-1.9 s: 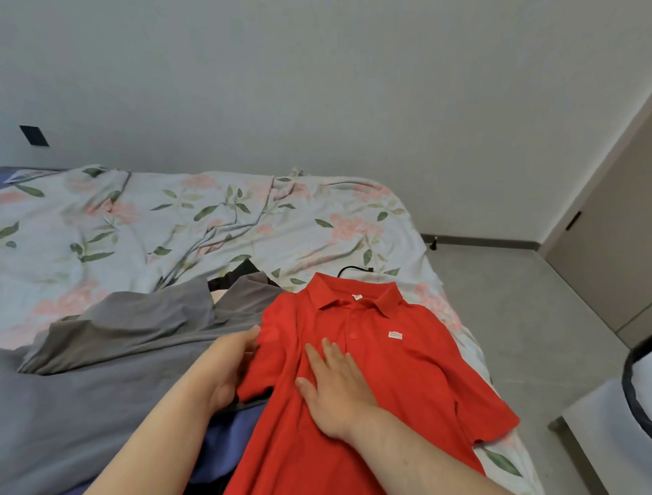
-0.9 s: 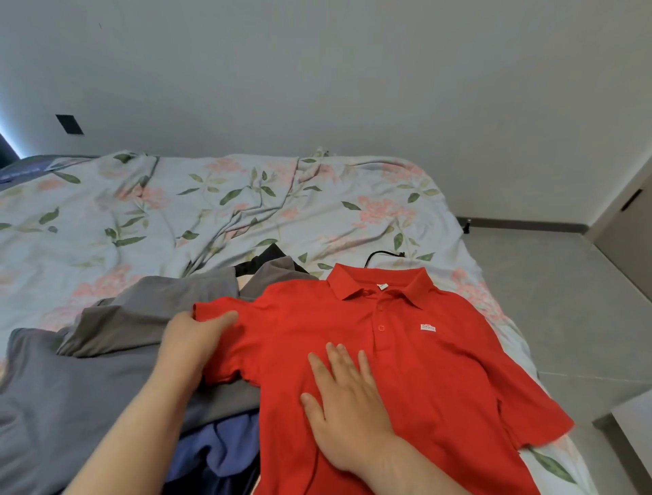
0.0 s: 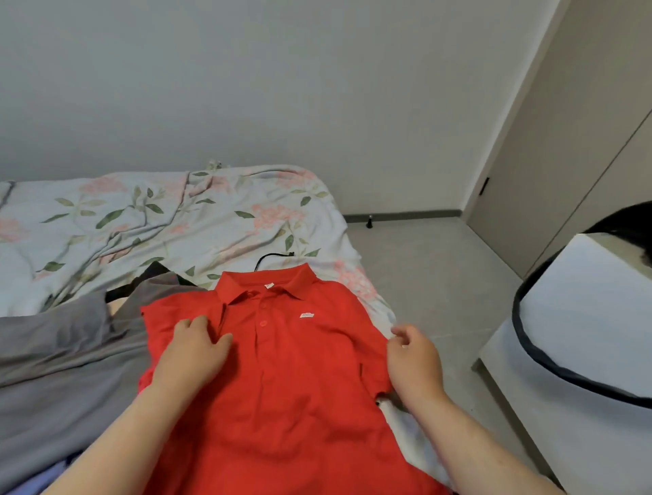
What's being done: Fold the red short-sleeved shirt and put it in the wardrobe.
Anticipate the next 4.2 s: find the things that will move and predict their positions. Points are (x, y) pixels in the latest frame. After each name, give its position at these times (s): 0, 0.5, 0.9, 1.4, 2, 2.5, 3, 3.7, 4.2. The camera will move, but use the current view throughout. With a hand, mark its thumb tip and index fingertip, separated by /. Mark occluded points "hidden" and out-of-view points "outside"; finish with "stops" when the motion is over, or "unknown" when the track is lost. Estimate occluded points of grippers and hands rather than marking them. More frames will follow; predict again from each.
red polo shirt: (280, 413) (269, 401) (267, 393) (268, 381) (272, 381) (279, 388) (288, 435) outside outside
left hand: (229, 336)/(209, 334) (355, 333)/(346, 310) (370, 340)/(346, 305) (386, 374)/(368, 326) (409, 371)/(379, 305) (353, 292)/(356, 295) (218, 459)/(221, 443) outside outside
right hand: (395, 341)/(388, 327) (411, 362)/(403, 369) (415, 321)/(416, 323) (409, 331)/(407, 328) (413, 333)/(415, 324) (387, 304)/(399, 282) (376, 394)/(370, 388) outside outside

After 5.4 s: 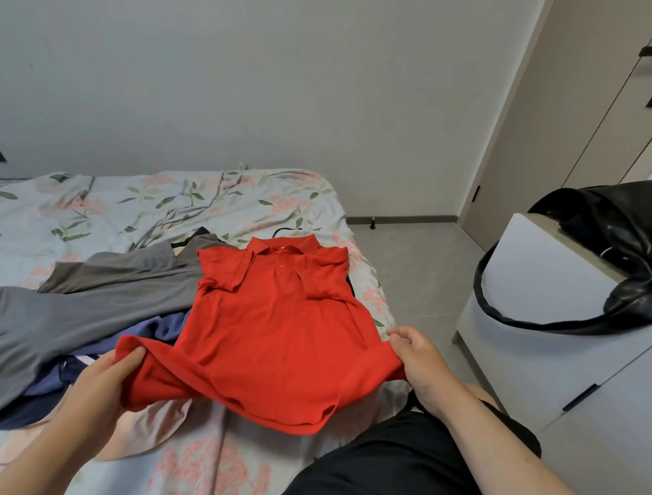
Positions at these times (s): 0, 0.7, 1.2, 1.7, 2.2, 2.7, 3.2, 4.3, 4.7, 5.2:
red polo shirt: (277, 337) (275, 350) (271, 360) (284, 325) (284, 328) (280, 325) (279, 285) (279, 331) (283, 338) (259, 332)
left hand: (140, 352)/(154, 353) (124, 351)/(133, 359) (121, 322)/(140, 319) (195, 250)/(200, 250) (238, 293)/(228, 281) (193, 382)/(195, 366) (178, 304)/(192, 296) (212, 262)/(202, 267) (281, 274)/(276, 272) (366, 311)/(349, 303)
right hand: (386, 336)/(380, 335) (423, 379)/(423, 373) (431, 333)/(428, 320) (399, 279)/(397, 274) (339, 323)/(340, 306) (378, 373)/(367, 368) (405, 297)/(387, 292) (365, 266)/(362, 262) (367, 312)/(382, 315) (353, 355)/(357, 354)

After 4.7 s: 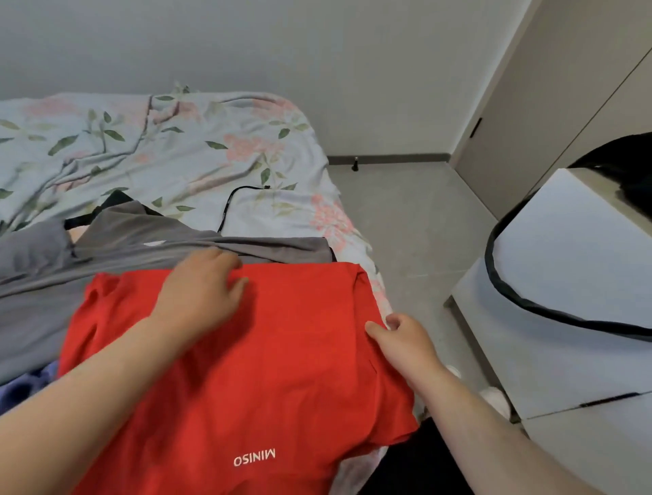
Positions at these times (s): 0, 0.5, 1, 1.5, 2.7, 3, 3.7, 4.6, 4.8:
red polo shirt: (250, 378) (213, 371) (159, 400) (150, 393) outside (175, 474) (199, 412) (203, 407) (197, 410)
left hand: (240, 279)/(233, 273) (365, 318)/(341, 305) (148, 309)/(153, 300) (73, 416)/(50, 414) outside outside (179, 436)/(182, 380) (173, 408)/(135, 383) (164, 434)/(116, 423)
right hand: (367, 321)/(385, 318) (352, 395)/(356, 389) (147, 406)/(150, 372) (222, 416)/(224, 403) outside (255, 479)/(243, 477) (270, 354)/(273, 386) (237, 393)/(269, 346) (243, 399)/(269, 387)

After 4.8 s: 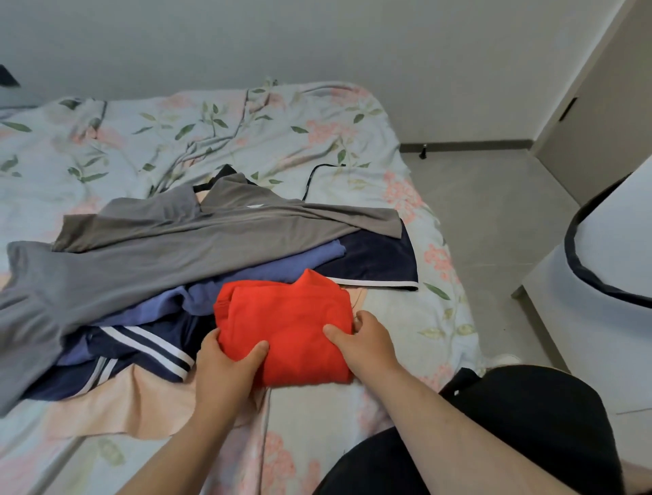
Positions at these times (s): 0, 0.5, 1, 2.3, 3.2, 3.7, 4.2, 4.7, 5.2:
red polo shirt: (287, 332) (336, 355) (373, 359) outside hidden hidden hidden hidden hidden
left hand: (266, 341)/(231, 330) (310, 359)/(308, 338) (339, 349)/(341, 319) outside unknown
right hand: (324, 326)/(344, 323) (385, 344)/(393, 321) (435, 364)/(443, 325) outside unknown

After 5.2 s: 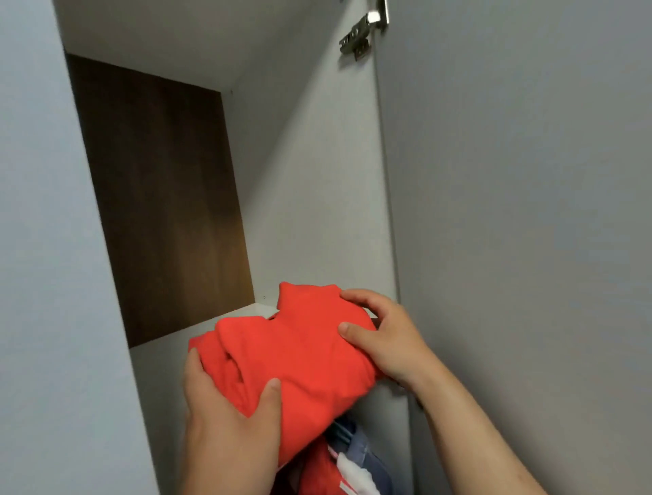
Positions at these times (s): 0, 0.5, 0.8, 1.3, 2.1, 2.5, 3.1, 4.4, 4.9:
red polo shirt: (290, 362) (286, 370) (267, 352) (254, 335) (239, 305) (236, 302) (236, 301) (221, 323) (221, 323)
left hand: (276, 377)/(195, 339) (337, 409)/(264, 388) (295, 376)/(228, 372) (272, 341)/(218, 352) (247, 317)/(210, 323) (246, 315)/(205, 321) (237, 325)/(199, 317) (367, 352)/(357, 347) outside
right hand: (337, 329)/(337, 297) (317, 380)/(313, 345) (304, 353)/(311, 324) (287, 330)/(293, 313) (265, 312)/(273, 300) (259, 310)/(266, 298) (259, 310)/(270, 307) (412, 404)/(407, 374) outside/(431, 478)

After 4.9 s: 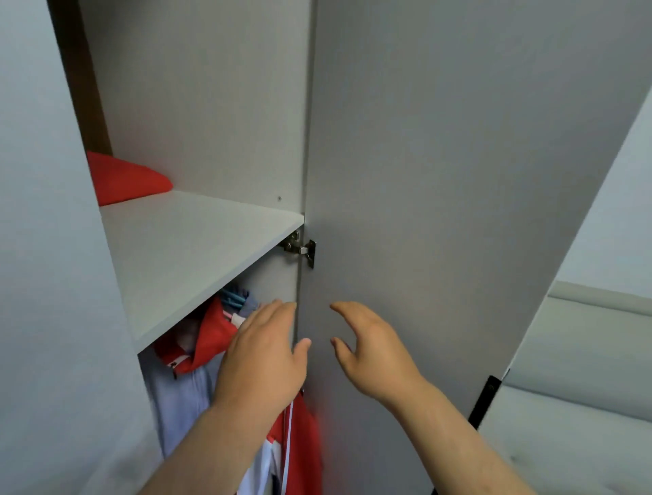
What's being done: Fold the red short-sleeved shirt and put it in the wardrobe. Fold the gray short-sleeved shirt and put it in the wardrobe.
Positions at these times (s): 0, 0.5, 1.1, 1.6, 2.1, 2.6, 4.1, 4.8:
left hand: (302, 353)/(293, 316) (275, 450)/(256, 405) (262, 487)/(229, 465) outside outside unknown
right hand: (334, 337)/(330, 301) (301, 420)/(294, 388) (260, 466)/(253, 434) outside outside outside unknown

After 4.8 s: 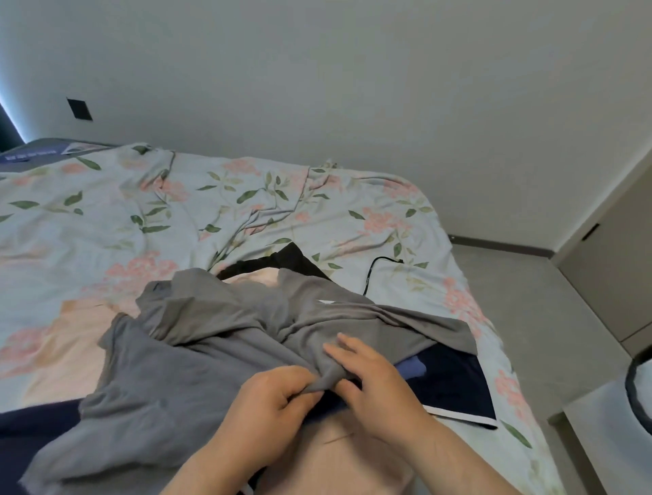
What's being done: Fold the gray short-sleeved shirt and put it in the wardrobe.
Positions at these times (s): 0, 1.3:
gray short-sleeved shirt: (224, 357) outside
left hand: (317, 392)/(306, 402) outside
right hand: (331, 378)/(319, 343) (431, 480)/(413, 464)

